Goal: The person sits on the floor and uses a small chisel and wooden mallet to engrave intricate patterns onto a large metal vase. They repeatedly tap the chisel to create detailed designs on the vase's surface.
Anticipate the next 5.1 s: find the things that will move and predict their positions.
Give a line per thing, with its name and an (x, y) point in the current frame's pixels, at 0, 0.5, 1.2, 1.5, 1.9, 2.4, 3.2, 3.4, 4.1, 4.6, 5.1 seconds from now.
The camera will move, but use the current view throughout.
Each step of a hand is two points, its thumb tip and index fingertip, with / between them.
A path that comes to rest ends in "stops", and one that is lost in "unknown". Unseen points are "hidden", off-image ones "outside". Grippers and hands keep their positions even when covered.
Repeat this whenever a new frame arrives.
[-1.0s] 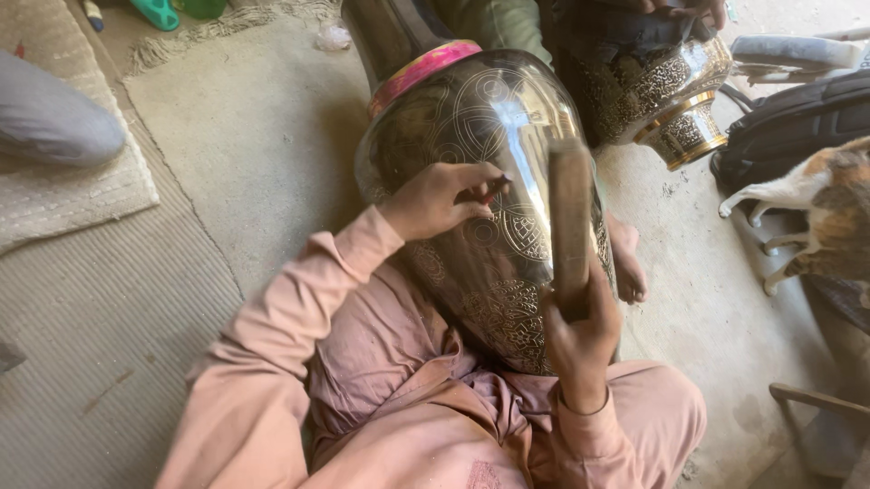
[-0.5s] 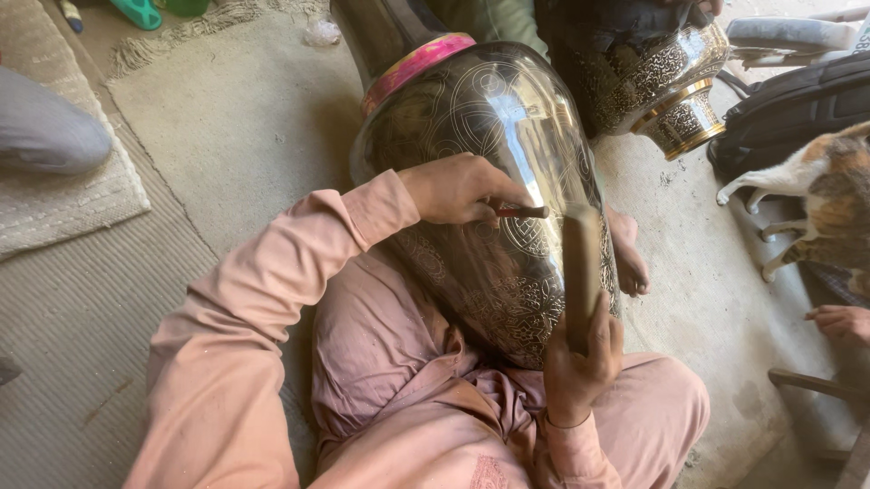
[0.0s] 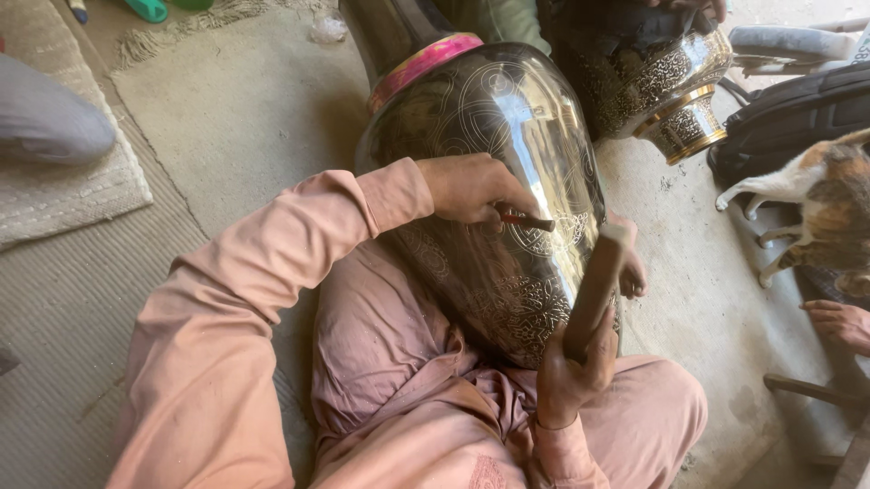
small red-handled chisel: (525, 220) (524, 223) (444, 172) (444, 168) (443, 172) (436, 182) hidden hidden (523, 180) (531, 196) (535, 205)
wooden stick mallet: (594, 299) (589, 297) (598, 252) (569, 177) (550, 162) (522, 157) (506, 166) (522, 180) (579, 242) (591, 249) (614, 258)
left hand: (500, 231)/(545, 220) (499, 226)/(540, 222) (467, 185)/(453, 164) (465, 184)/(449, 159) (465, 179)/(448, 173) (455, 182)/(439, 174) (458, 189)/(430, 173) (457, 187)/(437, 173) (516, 206)/(546, 158) (516, 214)/(553, 188) (513, 221)/(549, 201)
right hand: (565, 328)/(612, 308) (567, 330)/(606, 304) (584, 287)/(612, 252) (596, 187)/(573, 148) (521, 155)/(480, 118) (457, 175)/(425, 128) (421, 199)/(424, 155) (446, 206)/(418, 154) (563, 296)/(601, 254) (599, 296)/(626, 268) (596, 301)/(630, 269)

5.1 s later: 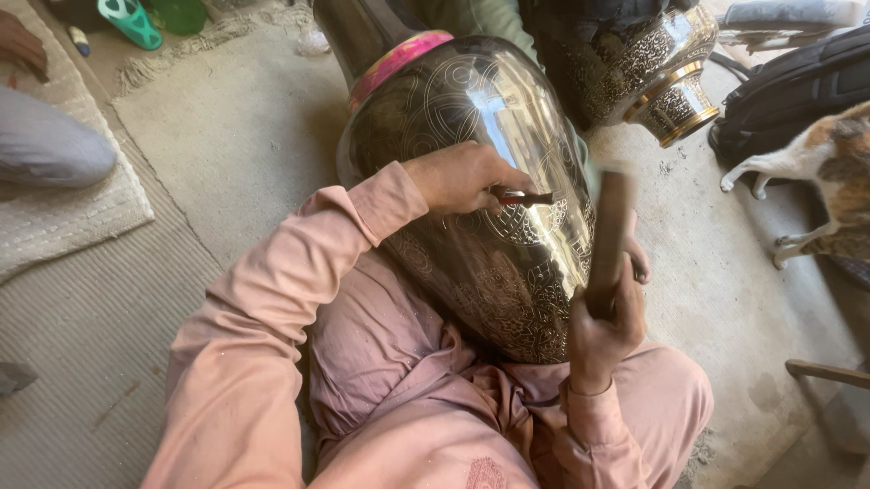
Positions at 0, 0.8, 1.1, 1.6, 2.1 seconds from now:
small red-handled chisel: (523, 198) (475, 163) (513, 180) (493, 169) (408, 181)
wooden stick mallet: (608, 247) (611, 194) (593, 224) (601, 213) (597, 151)
left hand: (502, 216)/(537, 193) (490, 183)/(488, 158) (498, 203)/(524, 170) (492, 192)/(507, 168) (430, 186)/(415, 178)
right hand: (594, 292)/(624, 256) (615, 190)/(589, 158) (614, 260)/(622, 215) (619, 238)/(622, 200) (617, 181)/(607, 131)

